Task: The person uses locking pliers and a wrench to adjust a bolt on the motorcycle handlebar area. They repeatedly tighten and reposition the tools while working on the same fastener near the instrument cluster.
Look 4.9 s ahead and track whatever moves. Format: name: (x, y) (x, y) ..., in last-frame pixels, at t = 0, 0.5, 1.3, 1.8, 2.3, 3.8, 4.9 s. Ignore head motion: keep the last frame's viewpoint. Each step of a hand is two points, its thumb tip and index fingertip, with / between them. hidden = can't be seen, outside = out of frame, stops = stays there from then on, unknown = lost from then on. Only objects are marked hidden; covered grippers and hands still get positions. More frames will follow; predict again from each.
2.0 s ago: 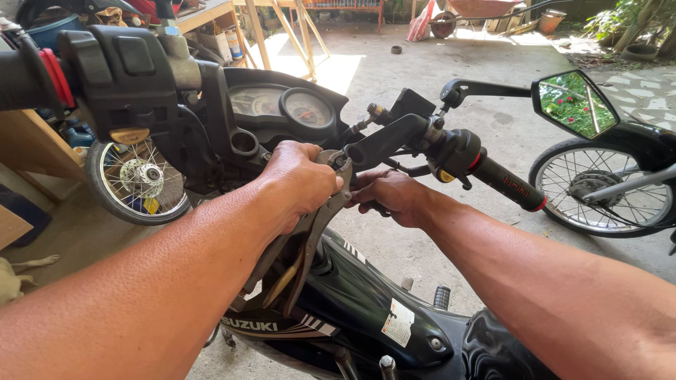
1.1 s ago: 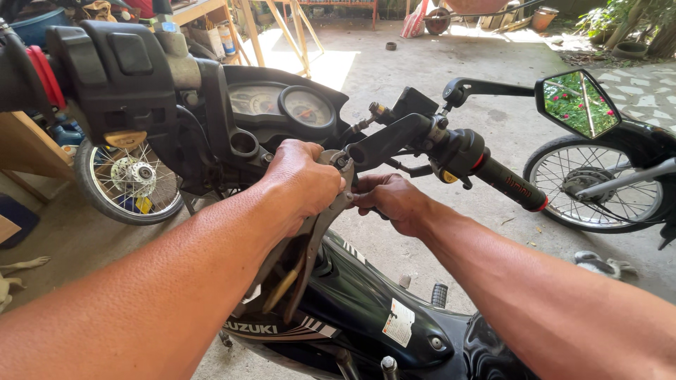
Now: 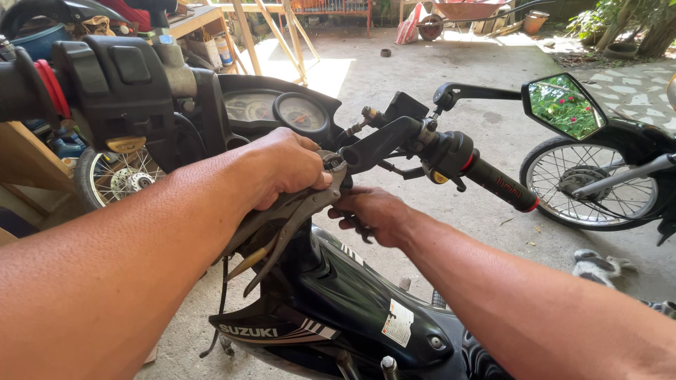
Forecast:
locking pliers: (277, 224) (277, 219) (285, 221) (285, 220) (278, 219) (297, 248) (267, 257)
small combination wrench: (354, 221) (349, 214) (347, 218) (352, 219) (355, 230) (354, 238) (364, 220)
left hand: (330, 178)/(330, 158) (316, 173)/(309, 166) (321, 176)/(314, 165) (318, 177)/(318, 166) (315, 179)/(321, 168) (325, 194)/(317, 178) (319, 247)/(338, 240)
right hand: (338, 203)/(331, 204) (326, 196)/(325, 203) (324, 197)/(323, 205) (326, 197)/(326, 204) (329, 204)/(326, 205) (331, 218)/(325, 214) (361, 224)/(353, 213)

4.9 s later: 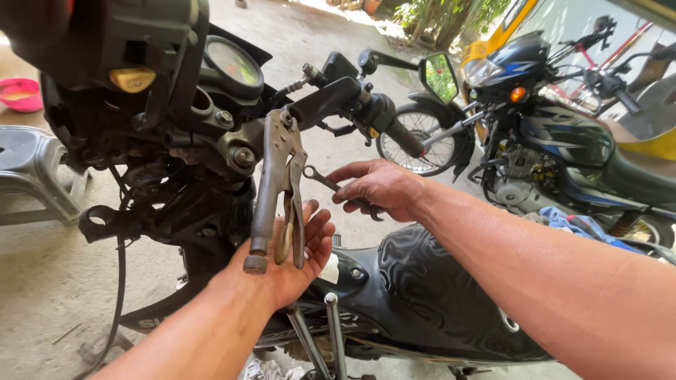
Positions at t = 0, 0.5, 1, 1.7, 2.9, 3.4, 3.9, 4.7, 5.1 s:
small combination wrench: (342, 192) (348, 202) (329, 215) (320, 199) (310, 182) (317, 181) (303, 199) (293, 207) (301, 204)
left hand: (293, 213)/(314, 209) (294, 210)/(303, 211) (269, 193)/(280, 187) (271, 180)/(279, 173) (271, 174)/(279, 168) (271, 176)/(277, 167) (275, 177)/(273, 165) (274, 179)/(280, 166) (277, 177)/(285, 162)
right hand: (340, 195)/(331, 184) (337, 198)/(332, 194) (321, 203)/(316, 200) (304, 189)/(298, 192) (299, 179)/(301, 179) (332, 178)/(332, 182) (322, 215)/(325, 219) (304, 234)/(308, 234) (316, 230)/(313, 226)

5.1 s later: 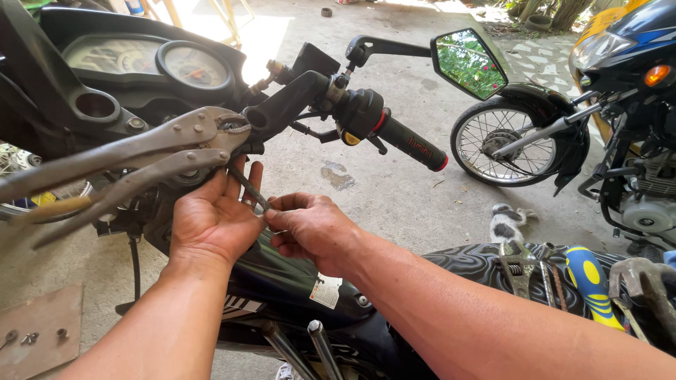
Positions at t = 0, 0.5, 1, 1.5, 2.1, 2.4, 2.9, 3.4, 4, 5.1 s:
locking pliers: (132, 160) (132, 160) (129, 143) (126, 146) (127, 144) (123, 145) stops
small combination wrench: (249, 189) (246, 183) (249, 186) (251, 190) (251, 183) (273, 173) (272, 169) (274, 158) (263, 183) (247, 192)
left hand: (219, 165)/(227, 149) (208, 155)/(231, 142) (177, 160)/(236, 149) (157, 172)/(239, 147) (160, 171)/(238, 157) (158, 167)/(239, 154) (160, 167)/(233, 157) stops
right hand: (268, 213)/(268, 210) (267, 213)/(267, 212) (265, 214)/(263, 211) (269, 211)/(265, 211) (272, 201)/(268, 209) (296, 183)/(293, 183) (300, 173)/(297, 173) (303, 159)/(297, 154) (291, 208)/(294, 202) (271, 215)/(264, 215)

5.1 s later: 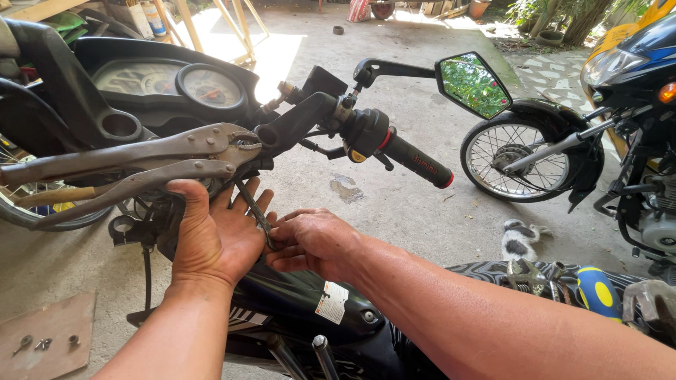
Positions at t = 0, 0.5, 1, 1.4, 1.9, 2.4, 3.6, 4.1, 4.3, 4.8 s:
small combination wrench: (255, 209) (282, 184) (283, 171) (285, 180) (254, 209) (253, 207) (282, 179) (253, 208) (253, 209) (270, 199)
right hand: (277, 232)/(271, 232) (308, 191)/(308, 189) (310, 169)/(306, 164) (313, 187)/(310, 180) (269, 233)/(274, 240) (269, 229)/(269, 235) (308, 185)/(308, 181) (268, 232)/(271, 239) (267, 231)/(266, 239) (295, 212)/(296, 213)

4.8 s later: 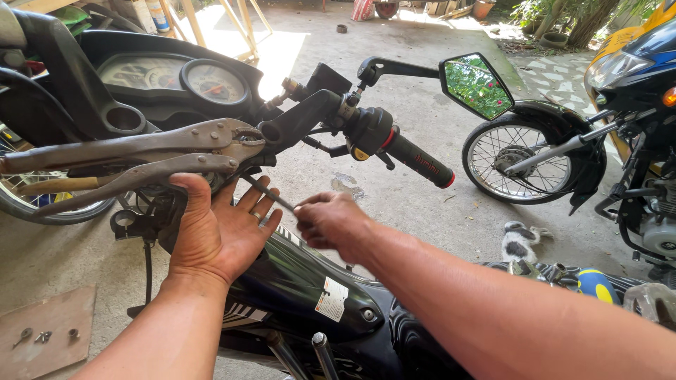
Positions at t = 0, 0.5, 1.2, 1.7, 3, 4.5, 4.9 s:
small combination wrench: (272, 196) (285, 170) (279, 192) (257, 205) (284, 186) (253, 202) (264, 193)
right hand: (297, 210)/(299, 212) (311, 166)/(310, 162) (304, 208)/(306, 205) (271, 231)/(273, 230) (307, 196)/(309, 190) (272, 223)/(270, 228) (286, 208)/(289, 206)

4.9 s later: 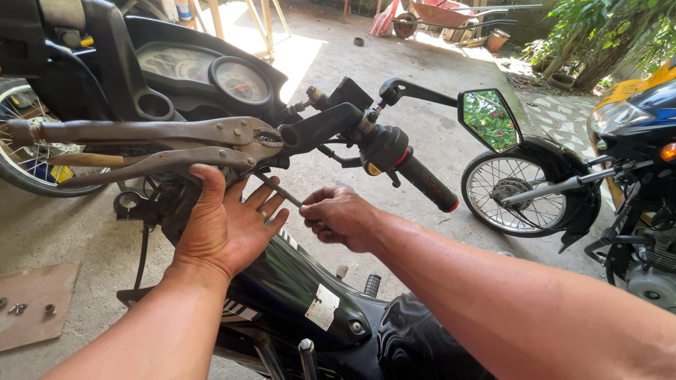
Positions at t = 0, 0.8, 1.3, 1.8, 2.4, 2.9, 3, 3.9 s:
small combination wrench: (282, 192) (296, 177) (294, 178) (294, 182) (290, 193) (267, 206) (266, 204) (296, 181)
right hand: (302, 209)/(303, 208) (317, 180)/(317, 180) (317, 180)/(314, 182) (314, 187)/(312, 189) (310, 204)/(310, 205) (278, 231)/(281, 234) (279, 229)/(280, 233) (317, 187)/(318, 186)

